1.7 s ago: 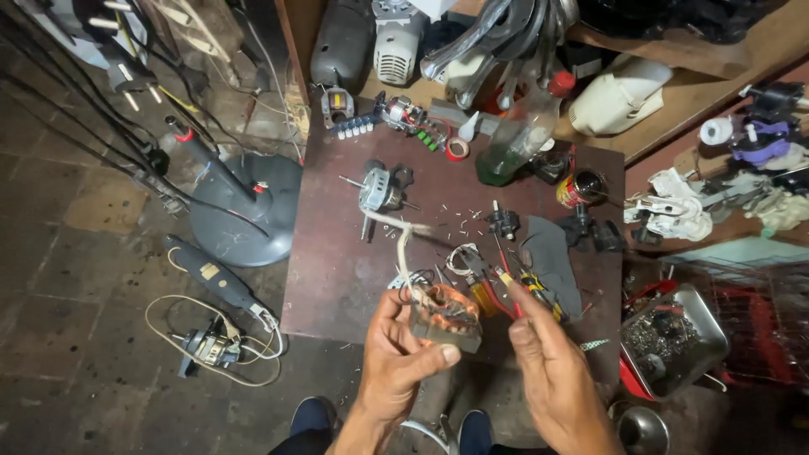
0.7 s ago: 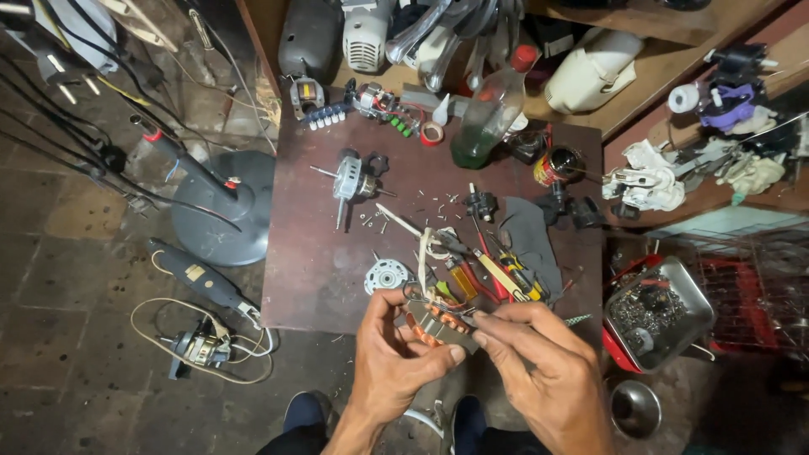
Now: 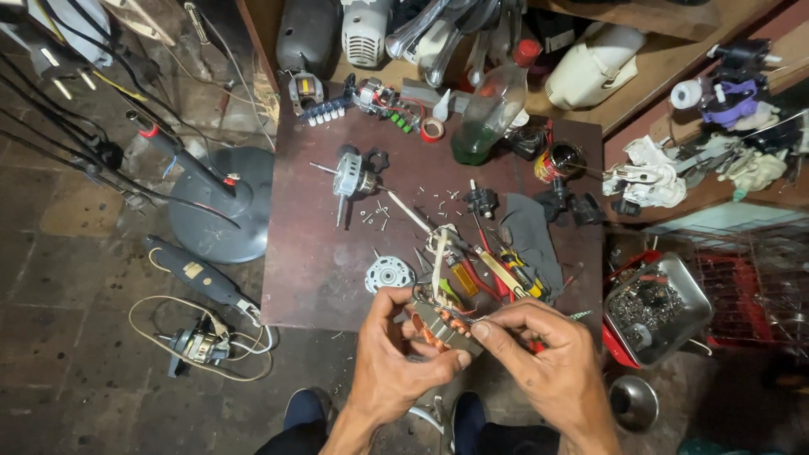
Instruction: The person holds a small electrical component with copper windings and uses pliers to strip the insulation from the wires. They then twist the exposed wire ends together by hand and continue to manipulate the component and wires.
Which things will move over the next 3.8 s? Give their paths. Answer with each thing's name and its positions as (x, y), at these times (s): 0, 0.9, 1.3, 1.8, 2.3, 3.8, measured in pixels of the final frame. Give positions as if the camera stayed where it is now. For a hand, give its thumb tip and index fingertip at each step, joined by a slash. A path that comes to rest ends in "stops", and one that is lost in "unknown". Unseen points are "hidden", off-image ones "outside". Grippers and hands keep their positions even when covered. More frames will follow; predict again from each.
motor stator with copper windings: (444, 329) (451, 335) (454, 341) (457, 342) (455, 342) (409, 300)
small red-handled knife: (533, 344) (519, 336) hidden hidden hidden (459, 371)
left hand: (466, 354)/(424, 305) (462, 362)/(435, 306) (463, 366)/(439, 321) (464, 369)/(446, 321) (469, 372)/(436, 328) (407, 360)/(393, 276)
right hand: (479, 331)/(482, 336) (487, 325)/(497, 327) (485, 326)/(497, 325) (488, 324)/(498, 329) (489, 326)/(498, 328) (426, 361)/(410, 331)

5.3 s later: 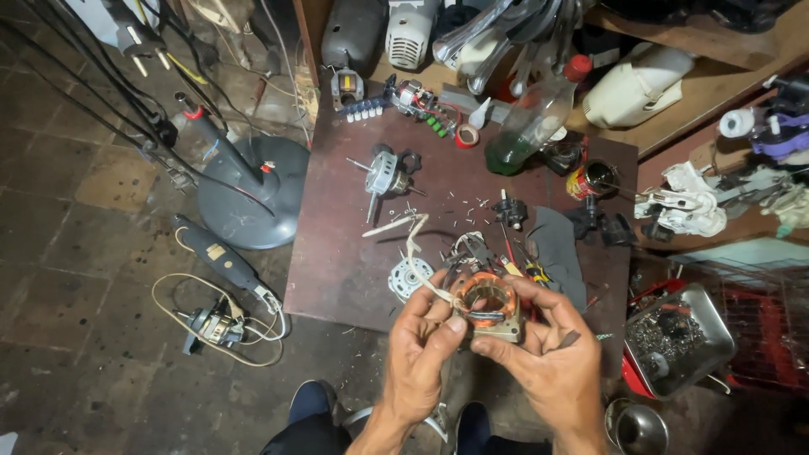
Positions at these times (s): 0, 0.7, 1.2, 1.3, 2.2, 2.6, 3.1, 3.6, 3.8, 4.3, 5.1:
motor stator with copper windings: (487, 305) (470, 307) (406, 325) (407, 327) (413, 334) (415, 338) (418, 338) (424, 336) (426, 337) (429, 341) (424, 353)
small red-handled knife: (554, 349) (527, 358) (497, 384) (501, 384) (487, 378) (494, 378) (500, 375) (504, 379) (504, 382) (511, 383) hidden
left hand: (458, 322)/(447, 270) (442, 334)/(438, 270) (358, 335)/(358, 277) (361, 336)/(358, 281) (382, 347)/(368, 295) (381, 342)/(373, 294) (391, 343)/(376, 292) (400, 340)/(384, 292) (401, 343)/(383, 292) (417, 364)/(381, 300) (437, 400)/(378, 328)
right hand: (478, 343)/(511, 284) (466, 345)/(493, 288) (506, 336)/(482, 320) (504, 340)/(487, 338) (457, 362)/(444, 336) (462, 361)/(452, 336) (471, 359)/(460, 335) (468, 366)/(461, 345) (470, 365)/(463, 349) (479, 365)/(471, 348) (480, 385)/(460, 355)

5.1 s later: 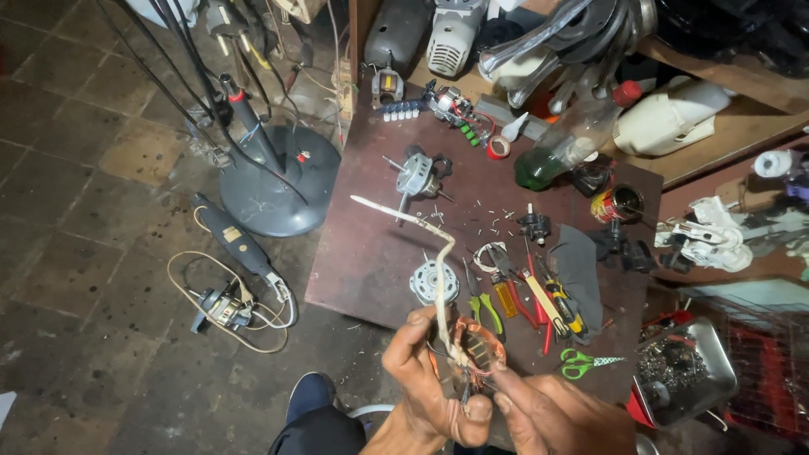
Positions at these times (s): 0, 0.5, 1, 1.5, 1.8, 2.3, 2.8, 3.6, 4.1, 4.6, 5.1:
motor stator with copper windings: (471, 354) (469, 350) (463, 345) (463, 346) (464, 349) (457, 344) (455, 341) (472, 342) stops
left hand: (483, 401)/(426, 325) (480, 394)/(419, 323) (460, 377)/(415, 313) (470, 386)/(416, 319) (475, 391)/(417, 322) (466, 380)/(409, 317) (454, 370)/(408, 311) (473, 367)/(431, 304) (462, 363)/(424, 304) stops
right hand: (514, 392)/(495, 361) (505, 388)/(489, 364) (499, 380)/(487, 354) (503, 383)/(484, 353) (502, 388)/(484, 355) (493, 373)/(478, 350) (488, 371)/(474, 344) (505, 371)/(487, 342) (499, 382)/(483, 347) stops

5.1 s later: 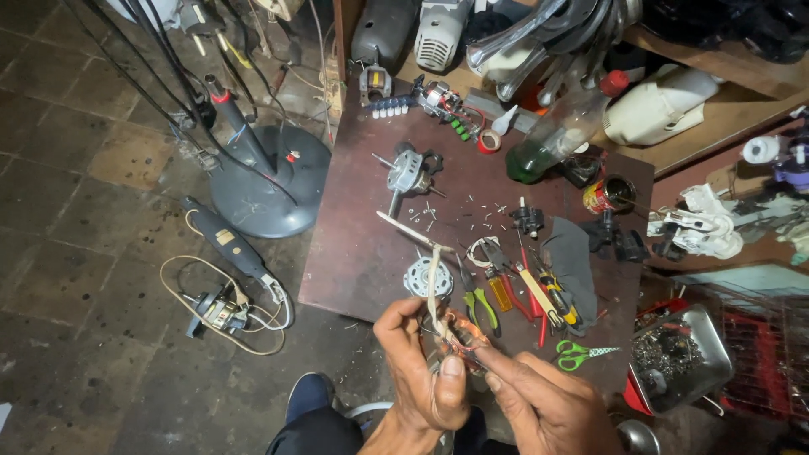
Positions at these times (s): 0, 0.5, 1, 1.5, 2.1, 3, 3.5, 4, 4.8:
left hand: (457, 361)/(417, 303) (450, 351)/(413, 299) (451, 346)/(410, 295) (446, 343)/(406, 295) (456, 344)/(414, 294) (456, 346)/(423, 293) (463, 360)/(429, 302) (460, 360)/(426, 302) (455, 361)/(425, 303)
right hand: (495, 381)/(478, 349) (492, 369)/(472, 338) (490, 360)/(469, 329) (487, 360)/(469, 330) (489, 354)/(469, 328) (494, 363)/(477, 337) (491, 369)/(477, 342) stops

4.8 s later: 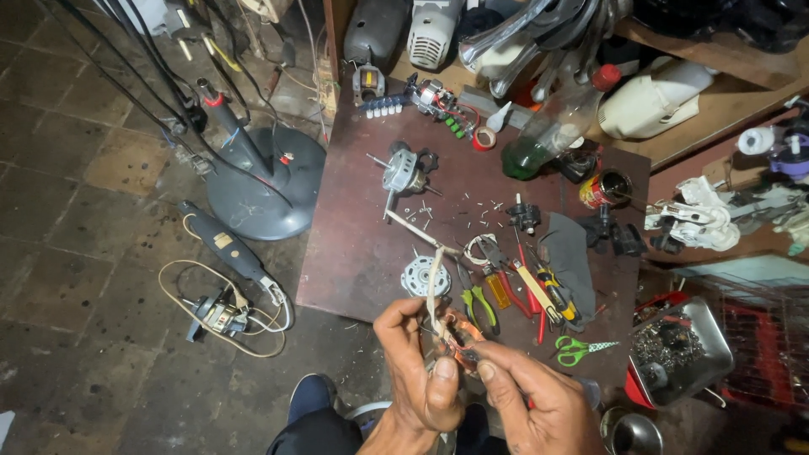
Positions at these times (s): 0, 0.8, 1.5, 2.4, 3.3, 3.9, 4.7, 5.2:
motor stator with copper windings: (459, 337) (470, 341) (473, 343) (480, 349) (474, 346) (483, 360) (477, 350) (451, 345)
left hand: (450, 361)/(420, 304) (466, 361)/(435, 302) (471, 365)/(437, 303) (475, 373)/(445, 307) (470, 362)/(441, 303) (488, 370)/(462, 307) (460, 350)/(451, 302) (423, 322)/(429, 293)
right hand: (487, 368)/(472, 346) (502, 374)/(488, 354) (503, 375)/(493, 358) (510, 388)/(490, 374) (505, 381)/(494, 356) (501, 383)/(498, 382) (511, 383)/(495, 361) (492, 383)/(480, 349)

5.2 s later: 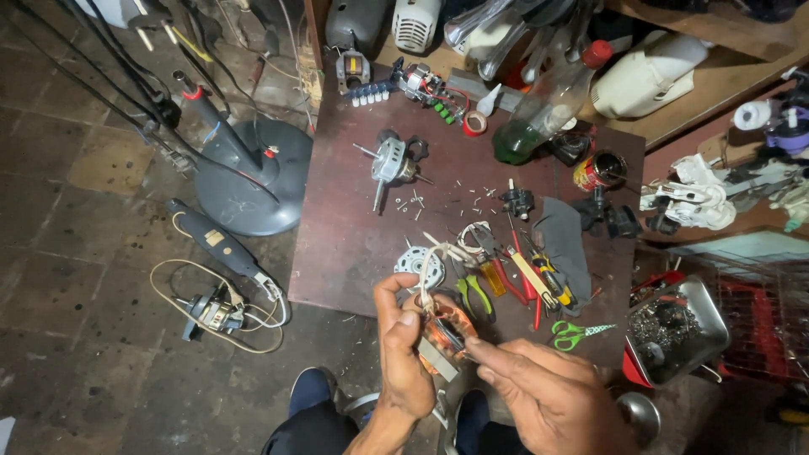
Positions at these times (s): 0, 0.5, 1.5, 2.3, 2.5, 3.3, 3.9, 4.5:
motor stator with copper windings: (442, 336) (440, 333) (435, 326) (386, 301) (372, 294) (379, 277) (377, 276) (390, 281)
green-handled long-nose pliers: (469, 284) (469, 284) (469, 284) (469, 284) (463, 269) (458, 285) (490, 270) (461, 326)
left hand: (413, 315)/(419, 284) (409, 309)/(415, 282) (408, 307)/(414, 287) (350, 287)/(357, 268) (333, 286)/(336, 262) (337, 261)/(346, 245) (331, 252)/(365, 245) (357, 260)/(368, 247)
right hand: (484, 373)/(471, 340) (478, 364)/(466, 336) (475, 353)/(454, 323) (490, 302)/(482, 274) (469, 282)/(464, 254) (481, 317)/(473, 257) (490, 297)/(497, 295) (456, 343)/(451, 300)

